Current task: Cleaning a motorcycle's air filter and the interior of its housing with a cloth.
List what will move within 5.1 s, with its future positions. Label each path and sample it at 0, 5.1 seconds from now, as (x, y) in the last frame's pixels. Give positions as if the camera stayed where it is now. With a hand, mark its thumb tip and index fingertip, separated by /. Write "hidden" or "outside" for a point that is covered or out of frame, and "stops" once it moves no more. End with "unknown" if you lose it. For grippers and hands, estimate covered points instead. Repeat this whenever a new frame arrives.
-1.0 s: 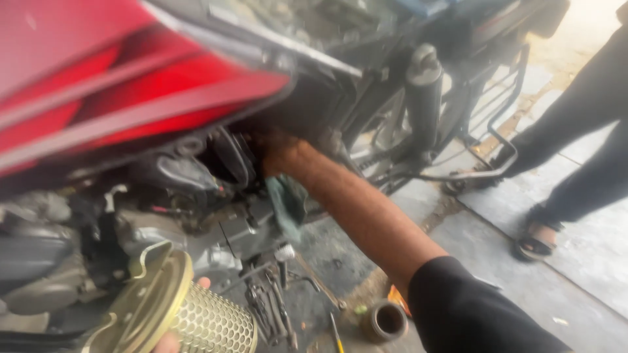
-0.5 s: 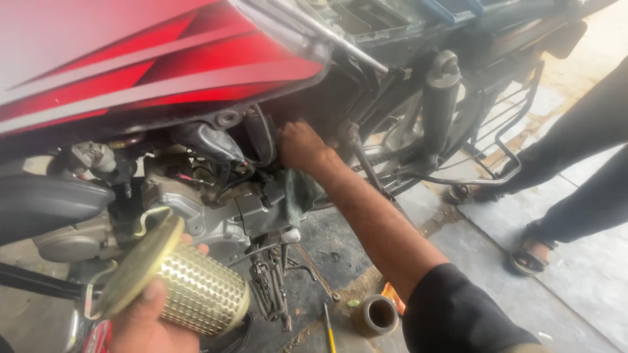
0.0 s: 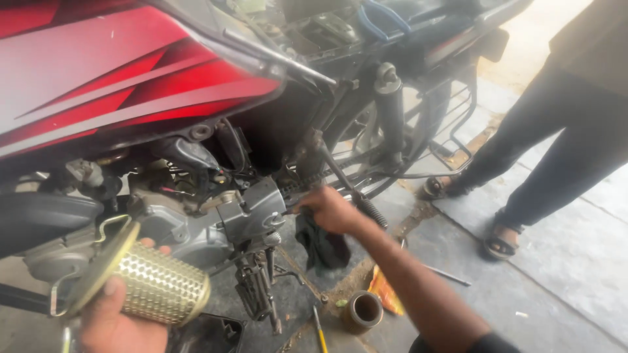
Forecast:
gold perforated metal air filter cage: (142, 281) (200, 292)
gray-green cloth: (322, 243) (282, 216)
left hand: (109, 283)/(128, 241) (179, 306)/(181, 271)
right hand: (312, 217)/(291, 218) (260, 132)/(252, 145)

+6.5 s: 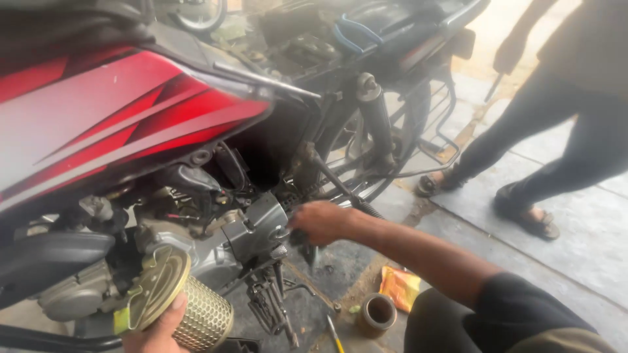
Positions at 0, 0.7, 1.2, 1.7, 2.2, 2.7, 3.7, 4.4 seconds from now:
gold perforated metal air filter cage: (185, 306) (222, 280) (209, 286) (202, 277) (216, 274) (191, 287) (225, 263) (228, 274)
gray-green cloth: (304, 245) (279, 144) (280, 165) (270, 140) (275, 156) (275, 153) (275, 147) (282, 192)
left hand: (179, 294)/(165, 271) (217, 271)/(204, 250) (200, 277)/(190, 254) (194, 270)/(181, 248) (215, 267)/(198, 244) (190, 278)/(177, 256) (224, 253)/(210, 233) (233, 265)/(221, 241)
right hand: (306, 226)/(291, 218) (258, 168)/(262, 164) (275, 200)/(278, 200) (278, 172)/(270, 146) (256, 176)/(250, 158) (262, 163)/(263, 160) (263, 174)/(264, 169) (286, 184)/(280, 183)

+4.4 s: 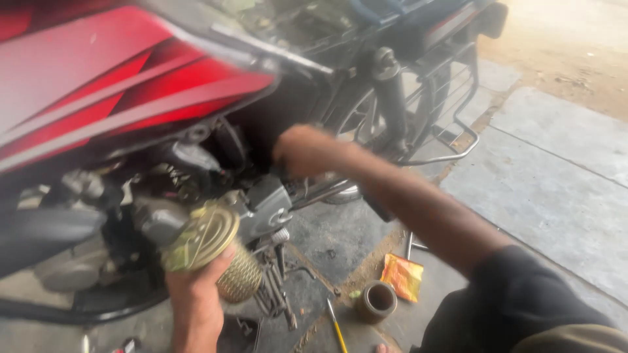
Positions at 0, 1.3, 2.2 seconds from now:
gold perforated metal air filter cage: (224, 258) (233, 246) (237, 247)
gray-green cloth: (285, 172) (266, 159) (277, 140)
left hand: (229, 249)/(217, 223) (239, 237)/(214, 213) (241, 242)/(223, 216)
right hand: (289, 163)/(282, 162) (270, 123)/(268, 122) (292, 132)/(281, 112)

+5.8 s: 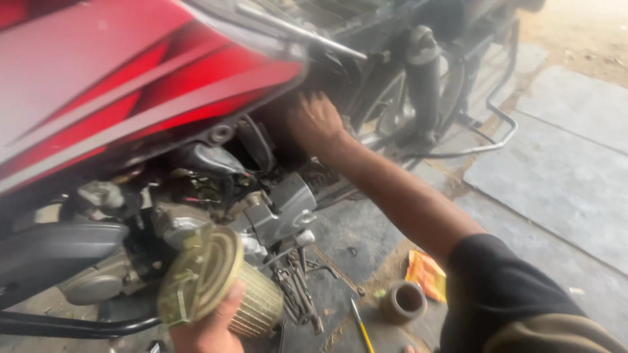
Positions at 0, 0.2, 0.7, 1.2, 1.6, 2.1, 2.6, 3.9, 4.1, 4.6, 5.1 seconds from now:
gold perforated metal air filter cage: (231, 291) (241, 299) (240, 295) (282, 248) (301, 202) (324, 189) (328, 178) (306, 192) (308, 188) (303, 197) (304, 204)
left hand: (242, 329)/(216, 294) (246, 288)/(219, 254) (239, 283)/(220, 250) (293, 239)/(274, 212) (320, 196)/(302, 172) (350, 190)/(331, 165) (346, 173)/(331, 155) (334, 195)/(317, 171) (337, 195)/(324, 174) (333, 202)/(314, 175) (334, 209)/(316, 184)
right hand: (299, 127)/(299, 120) (301, 124)/(300, 110) (303, 155)/(302, 146) (310, 141)/(316, 130) (318, 146)/(320, 133) (324, 130)/(320, 107) (338, 140)/(334, 123) (318, 135)/(319, 119) (318, 138)/(321, 123) (328, 151)/(352, 115) (327, 140)/(340, 129)

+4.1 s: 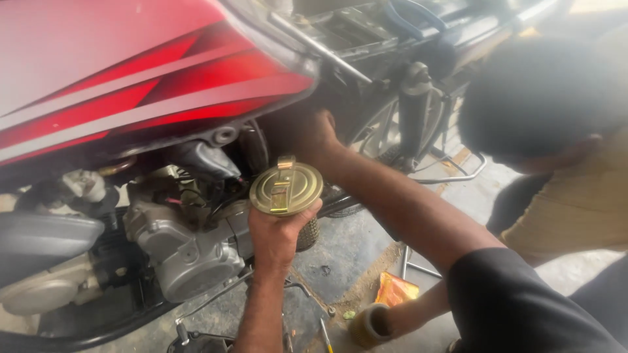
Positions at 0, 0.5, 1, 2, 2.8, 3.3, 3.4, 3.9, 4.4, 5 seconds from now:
gold perforated metal air filter cage: (289, 201) (284, 210) (285, 216) (290, 211) (283, 251) (297, 249) (294, 254) (255, 252) (247, 253) (233, 262)
gray-green cloth: hidden hidden hidden (283, 154) (330, 144) (302, 142) (311, 152) (335, 216) (287, 172) (264, 158)
left hand: (317, 208)/(305, 188) (313, 215)/(295, 189) (315, 222)/(298, 198) (317, 216)/(297, 186) (313, 261)/(290, 231) (324, 268)/(304, 231) (320, 267)/(301, 226) (277, 262)/(263, 233) (271, 260)/(256, 237) (264, 266)/(251, 236)
right hand: (297, 156)/(300, 142) (307, 168)/(330, 136) (306, 158)/(318, 149) (301, 167)/(299, 147) (292, 156)/(296, 152) (270, 163)/(270, 161) (282, 176)/(287, 176) (339, 177)/(330, 158) (296, 203)/(282, 180) (281, 191)/(263, 180)

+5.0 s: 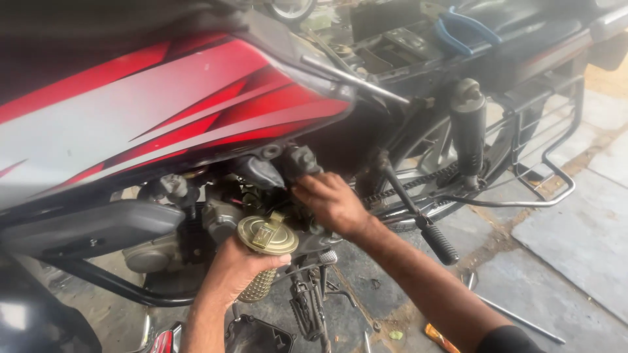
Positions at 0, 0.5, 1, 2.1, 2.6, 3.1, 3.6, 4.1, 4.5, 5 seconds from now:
gold perforated metal air filter cage: (263, 253) (262, 260) (268, 258) (276, 258) (274, 264) (262, 259) (255, 267) (256, 264) (254, 263) (234, 255)
gray-green cloth: (300, 167) (320, 215) (312, 176) (316, 187) (304, 192) (309, 193) (332, 212) (318, 190) (311, 204) (308, 199)
left hand: (287, 260)/(281, 234) (286, 267)/(280, 236) (292, 269)/(285, 236) (302, 265)/(291, 243) (300, 269)/(287, 240) (287, 264)/(279, 233) (281, 272)/(276, 239) (284, 265)/(275, 238) (283, 267)/(275, 239) (249, 255)/(248, 230)
right hand: (313, 197)/(297, 186) (328, 191)/(314, 182) (317, 205)/(301, 183) (326, 193)/(328, 177) (312, 201)/(313, 179) (322, 207)/(308, 184) (353, 209)/(359, 200) (308, 207)/(310, 178) (311, 201)/(314, 186) (293, 206)/(304, 179)

